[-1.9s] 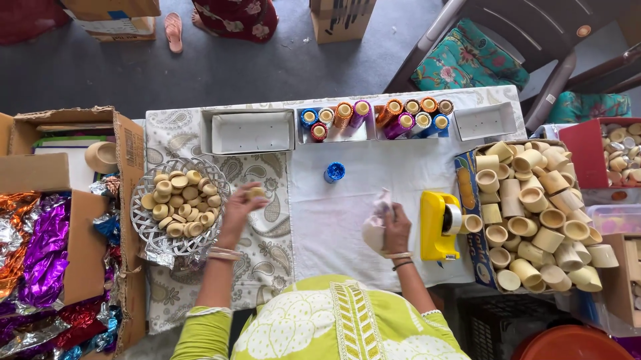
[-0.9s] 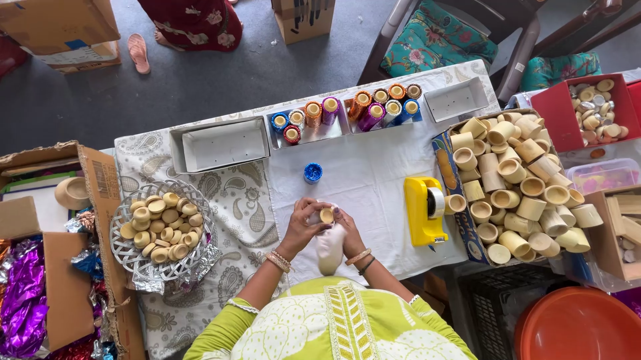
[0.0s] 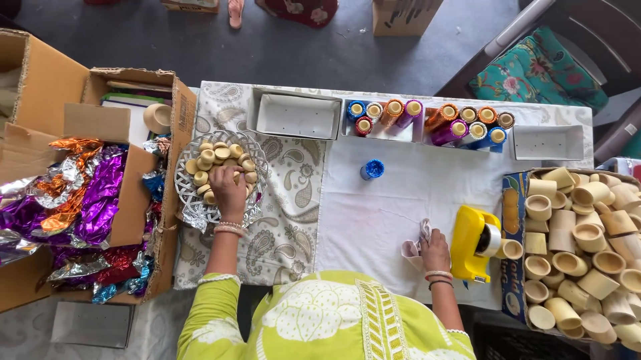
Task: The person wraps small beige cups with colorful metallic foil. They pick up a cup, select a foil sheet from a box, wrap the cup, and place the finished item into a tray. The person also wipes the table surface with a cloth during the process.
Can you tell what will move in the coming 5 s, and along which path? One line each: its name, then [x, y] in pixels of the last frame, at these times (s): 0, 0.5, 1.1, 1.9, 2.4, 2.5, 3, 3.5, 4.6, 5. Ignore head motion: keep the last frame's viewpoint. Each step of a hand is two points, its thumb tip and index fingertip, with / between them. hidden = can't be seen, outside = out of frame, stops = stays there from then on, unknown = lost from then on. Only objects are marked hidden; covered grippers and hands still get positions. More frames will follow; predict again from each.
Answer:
pale pink cloth: [415, 247] [397, 236] [364, 232] [423, 242] [448, 245] stops
blue foil-wrapped tube: [373, 170] [373, 170] [373, 170] [373, 170] [377, 173] [376, 173] [376, 172] [375, 171] [392, 131] [392, 129]
small wooden cap: hidden hidden hidden [379, 171] [380, 171] [380, 171] [380, 170] [378, 170] [396, 129] [395, 126]
left hand: [243, 175]/[239, 169] [255, 174]/[250, 164] [363, 237]/[366, 211] [386, 181]/[392, 163] [388, 177]/[394, 161] [387, 176]/[392, 160] [389, 177]/[395, 161] [392, 183]/[392, 156] [413, 136]/[412, 111] [412, 134]/[410, 106]
right hand: [422, 239]/[431, 235] [418, 225]/[419, 229] [368, 241]/[363, 224] [448, 233]/[458, 225] [427, 231]/[443, 216] [427, 229]/[443, 214] [422, 226]/[437, 212] [400, 226]/[406, 216] stops

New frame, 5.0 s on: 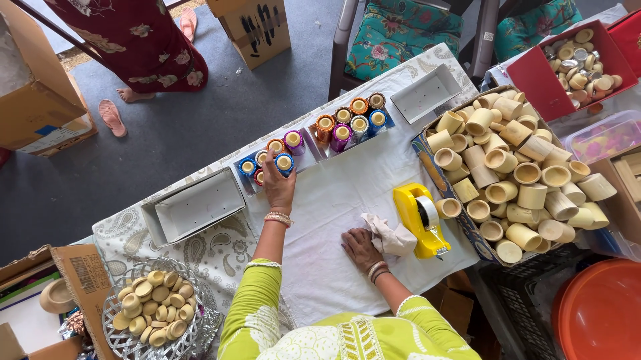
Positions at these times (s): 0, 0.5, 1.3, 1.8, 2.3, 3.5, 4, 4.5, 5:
pale pink cloth: [391, 236] [391, 236] [391, 236] [391, 236] [391, 236] [397, 247] [450, 196] [333, 291] [279, 266]
blue foil-wrapped tube: [284, 165] [297, 162] [295, 159] [295, 167] stops
small wooden cap: [283, 162] [296, 159] [294, 156] [293, 165] stops
small beige cup: hidden hidden hidden hidden hidden hidden hidden [308, 262] [296, 272]
left hand: [295, 168]/[273, 149] [305, 167]/[290, 148] [305, 171]/[284, 148] [320, 289]/[314, 264] [324, 293]/[316, 266] [279, 338]/[281, 328] [289, 318]/[291, 310] [290, 268]/[301, 247] [292, 262]/[285, 245]
right hand: [343, 245]/[343, 236] [343, 245]/[343, 236] [344, 245]/[343, 236] [344, 246]/[344, 236] [345, 248]/[345, 237] [380, 231]/[378, 228] [442, 171]/[442, 162] [321, 274]/[318, 262] [292, 281]/[284, 269]

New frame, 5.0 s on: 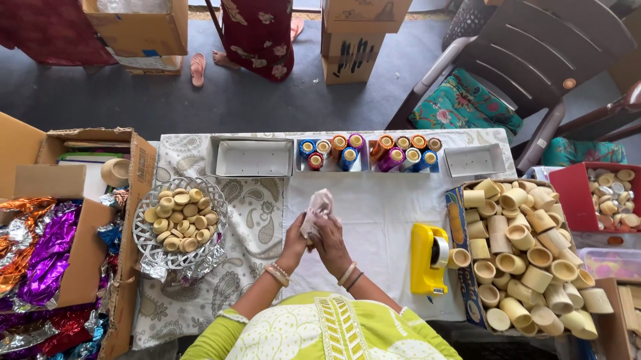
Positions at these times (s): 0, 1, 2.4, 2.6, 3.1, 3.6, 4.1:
pale pink cloth: [319, 210] [334, 217] [398, 223] stops
small beige cup: [312, 236] [318, 221] [299, 218] stops
left hand: [315, 224]/[313, 210] [307, 214]/[323, 215] [195, 232]/[195, 230] [123, 241]/[111, 226] [116, 247]/[108, 246] [151, 238]/[136, 230] [165, 233]/[133, 229]
right hand: [314, 235]/[314, 220] [338, 222]/[336, 220] [378, 229]/[383, 217] [377, 227]/[381, 216] [368, 222]/[370, 214] [268, 214]/[262, 209] [166, 191]/[137, 191]

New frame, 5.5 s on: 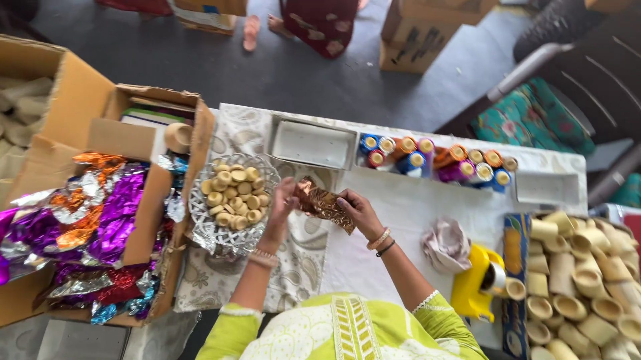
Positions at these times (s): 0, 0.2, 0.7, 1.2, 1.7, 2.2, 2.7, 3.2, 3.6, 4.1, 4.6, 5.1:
copper foil sheet: [324, 204] [352, 215] [375, 225] [376, 223] [378, 218] [390, 214] [377, 218] [374, 236] [365, 244] [347, 254] [173, 298] hidden
left hand: [298, 196]/[293, 179] [341, 212]/[338, 194] [363, 221]/[360, 203] [367, 236]/[367, 226] [367, 233]/[369, 227] [370, 244]/[371, 229] [358, 221]/[355, 223] [362, 228]/[361, 220] [354, 254]/[351, 232] [342, 269]/[341, 254] [165, 303]/[163, 297] [185, 287]/[183, 281]
right hand: [339, 200]/[336, 203] [369, 209]/[366, 213] [376, 222]/[374, 213] [387, 210]/[382, 208] [389, 209]/[380, 207] [404, 202]/[399, 199] [392, 205]/[393, 204] [373, 214]/[372, 211] [371, 217]/[369, 221] [335, 236]/[332, 231] [346, 232]/[341, 235] [346, 239]/[342, 243]

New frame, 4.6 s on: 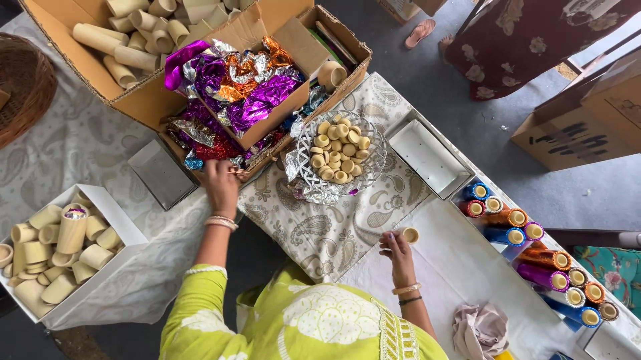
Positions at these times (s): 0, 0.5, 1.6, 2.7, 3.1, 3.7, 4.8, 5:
blue foil sheet: hidden hidden hidden [370, 204] [381, 229] [394, 230] [248, 154] hidden
left hand: [230, 170]/[233, 165] [241, 174]/[242, 169] [240, 167]/[237, 160] [356, 191]/[354, 187] [385, 206]/[388, 202] [385, 234]/[387, 202] [248, 156]/[250, 151] [244, 156]/[247, 152]
right hand: [391, 237]/[384, 236] [384, 243]/[378, 244] [366, 231]/[363, 232] [378, 231]/[392, 201] [398, 229]/[405, 221] [408, 232]/[416, 226] [392, 238]/[392, 234] [388, 237]/[388, 234]

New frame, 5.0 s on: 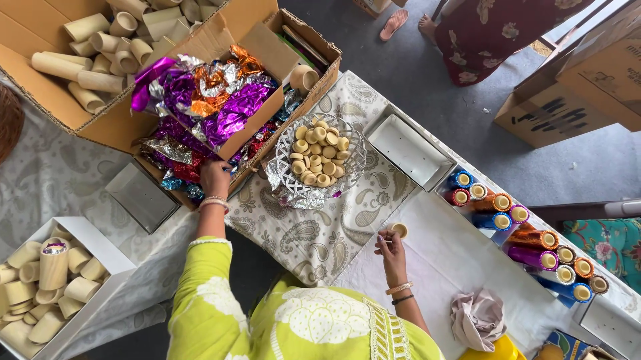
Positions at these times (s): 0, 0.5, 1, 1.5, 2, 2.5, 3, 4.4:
left hand: [228, 170]/[231, 166] [228, 171]/[230, 172] [240, 172]/[238, 176] [234, 188]/[224, 177] [232, 186]/[225, 168] [232, 184]/[227, 168] stops
right hand: [380, 238]/[379, 234] [378, 244]/[378, 238] [368, 244]/[367, 241] [360, 259]/[359, 254] [358, 261]/[357, 251] stops

